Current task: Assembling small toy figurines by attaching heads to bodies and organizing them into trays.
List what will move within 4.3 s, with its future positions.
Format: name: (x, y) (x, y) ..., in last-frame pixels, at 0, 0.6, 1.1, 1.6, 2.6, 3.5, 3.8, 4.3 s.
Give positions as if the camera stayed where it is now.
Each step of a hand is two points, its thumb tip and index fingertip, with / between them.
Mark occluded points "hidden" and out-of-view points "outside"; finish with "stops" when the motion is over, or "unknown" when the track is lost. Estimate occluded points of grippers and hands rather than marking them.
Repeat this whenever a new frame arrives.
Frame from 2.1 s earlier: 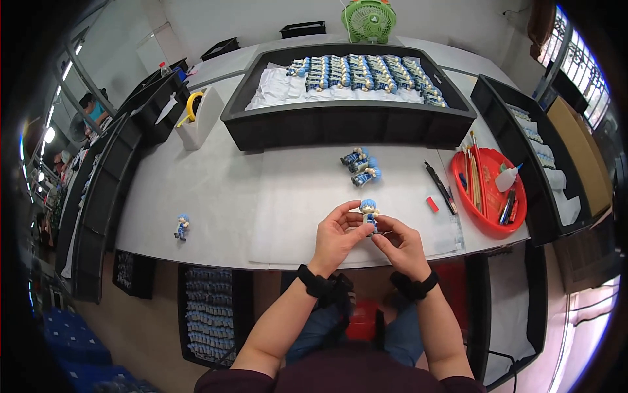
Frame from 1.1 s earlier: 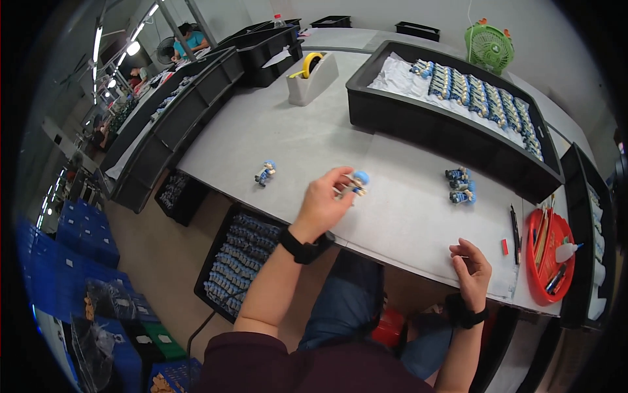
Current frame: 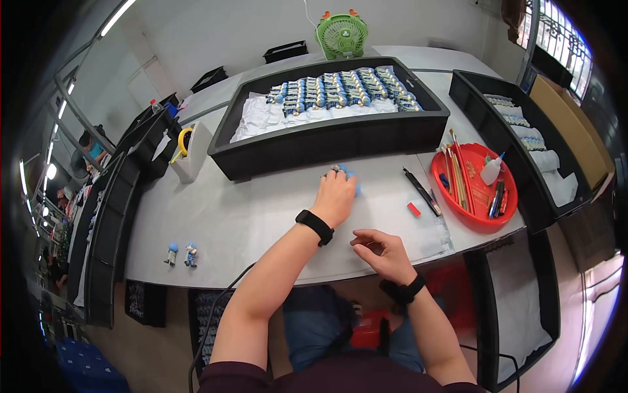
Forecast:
blue-haired toy figurine: (351, 188) (357, 225) (357, 228) (361, 231) (504, 269) hidden hidden hidden
left hand: (348, 198)/(353, 181) (358, 239)/(350, 217) (356, 243)/(345, 217) (360, 244)/(351, 218) (345, 257)/(344, 242) (345, 265)/(346, 251) (349, 267)/(350, 251) (358, 271)/(360, 255)
right hand: (360, 248)/(358, 232) (362, 246)/(364, 224) (365, 248)/(365, 226) (369, 249)/(367, 228) (508, 271)/(507, 268) (514, 239)/(515, 239) (514, 241)/(513, 242) (510, 231)/(509, 229)

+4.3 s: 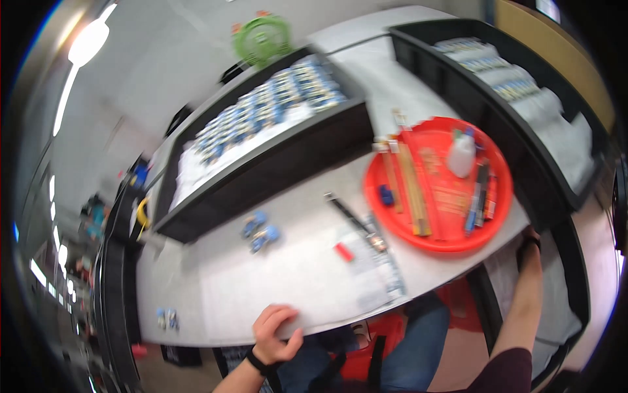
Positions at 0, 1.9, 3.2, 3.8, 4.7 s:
blue-haired toy figurine: (264, 238) (283, 290) (290, 290) (285, 293) (285, 298)
left hand: (298, 329)/(294, 313) (283, 299)/(284, 270) (282, 293)/(290, 278) (282, 293)/(289, 278) (284, 295)/(292, 284)
right hand: (514, 205)/(513, 202) (292, 307)/(294, 273) (299, 295)/(300, 277) (293, 307)/(290, 290) (291, 312)/(288, 296)

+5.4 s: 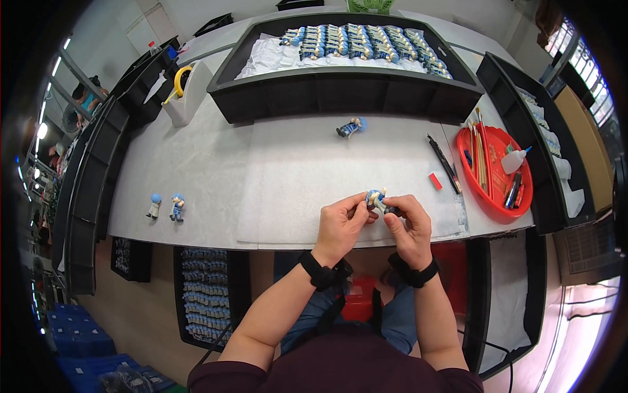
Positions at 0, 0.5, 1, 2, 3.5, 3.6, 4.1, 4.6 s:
blue-haired toy figurine: (378, 201) (372, 193) (357, 195) (180, 208) (172, 205) stops
blue-haired toy figurine: (351, 128) (351, 128) (351, 128) (351, 128) (367, 190) (370, 190) stops
left hand: (365, 202)/(372, 195) (364, 202)/(362, 177) (360, 199)/(353, 174) (190, 209)/(180, 198) (372, 206)/(363, 175) (371, 206)/(364, 174) (370, 202)/(365, 177) (373, 207)/(366, 180)
right hand: (384, 216)/(387, 201) (376, 224)/(373, 207) (388, 227)/(385, 197) (390, 218)/(387, 196) (376, 219)/(377, 191) stops

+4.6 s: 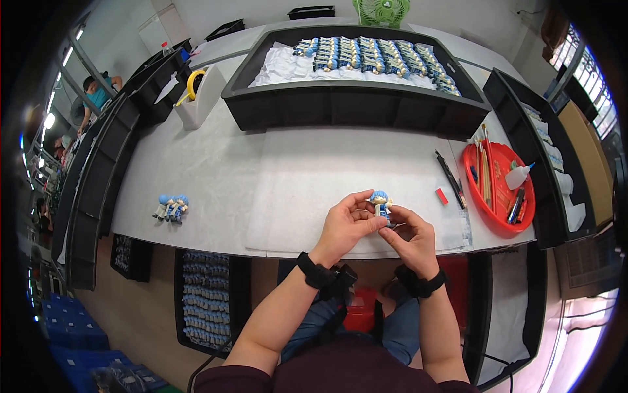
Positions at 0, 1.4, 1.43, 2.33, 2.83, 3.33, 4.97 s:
left hand: (381, 219)/(375, 193) (374, 211)/(378, 204) stops
right hand: (381, 231)/(389, 207) (395, 225)/(396, 209) (395, 225)/(396, 210) (389, 229)/(393, 214) (390, 231)/(393, 214) (391, 234)/(393, 216) (399, 225)/(398, 211)

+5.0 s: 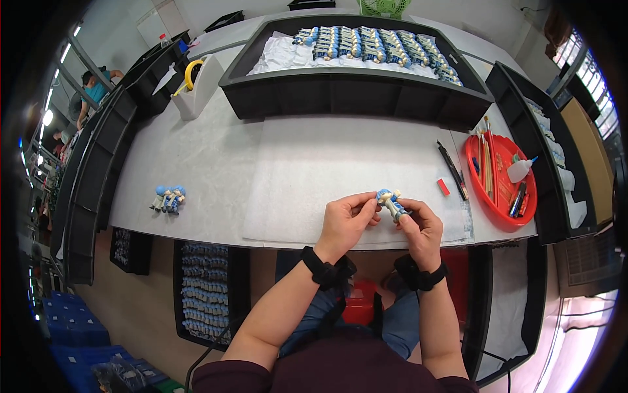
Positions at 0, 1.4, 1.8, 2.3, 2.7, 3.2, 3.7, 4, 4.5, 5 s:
blue-haired toy figurine: (391, 203) (387, 203) (374, 203) (381, 211) (525, 273) hidden hidden hidden hidden hidden
left hand: (373, 202)/(378, 194) (373, 200)/(379, 188) (368, 197)/(370, 184) (363, 215)/(357, 181) (364, 226)/(368, 207) (340, 230)/(345, 211) (355, 231)/(362, 213) (386, 238)/(389, 218) (397, 234)/(396, 214) (324, 39)/(330, 29)
right hand: (399, 216)/(399, 201) (392, 227)/(394, 204) (389, 224)/(392, 201) (401, 229)/(402, 211) (527, 282)/(530, 275) (517, 240)/(519, 242) (515, 242)/(517, 243) (519, 268)/(521, 265) (499, 258)/(501, 241) (521, 157)/(516, 134)

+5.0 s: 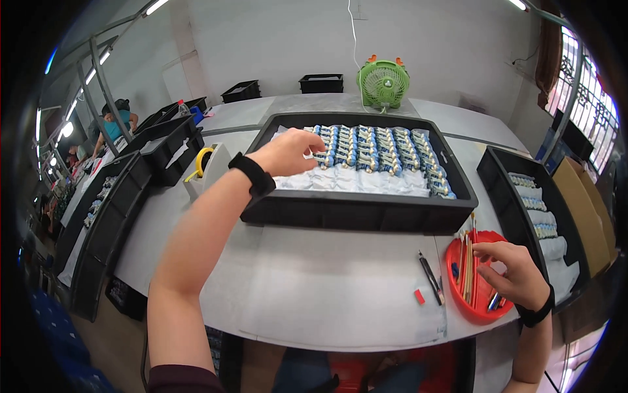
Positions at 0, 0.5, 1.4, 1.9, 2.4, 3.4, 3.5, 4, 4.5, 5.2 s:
bunch of four blue-haired figurines: (325, 157) (325, 157) (319, 165) (318, 166) (311, 136) (364, 267) stops
bunch of three blue-haired figurines: (303, 138) (303, 138) (312, 147) (312, 148) (307, 140) (325, 272) (328, 268) (325, 247) stops
blue-haired toy figurine: hidden (367, 203) (367, 203) (367, 203) (367, 203) (360, 214) (361, 215) (366, 212) (368, 189) (374, 186)
left hand: (315, 162)/(321, 150) (293, 149)/(306, 140) (304, 160)/(319, 140) (304, 162)/(320, 142) (305, 154)/(315, 133) (318, 299)/(339, 272) (324, 299)/(344, 266) (327, 156)/(335, 140) (336, 179)/(352, 154) (334, 177)/(352, 155)
right hand: (483, 270)/(480, 250) (394, 169)/(386, 164) (322, 177)/(314, 160) (320, 176)/(313, 163) (315, 150)/(310, 133) (368, 214)/(365, 209) (366, 216)/(363, 211) (369, 208)/(362, 208) (371, 187)/(366, 186) (378, 193)/(372, 184)

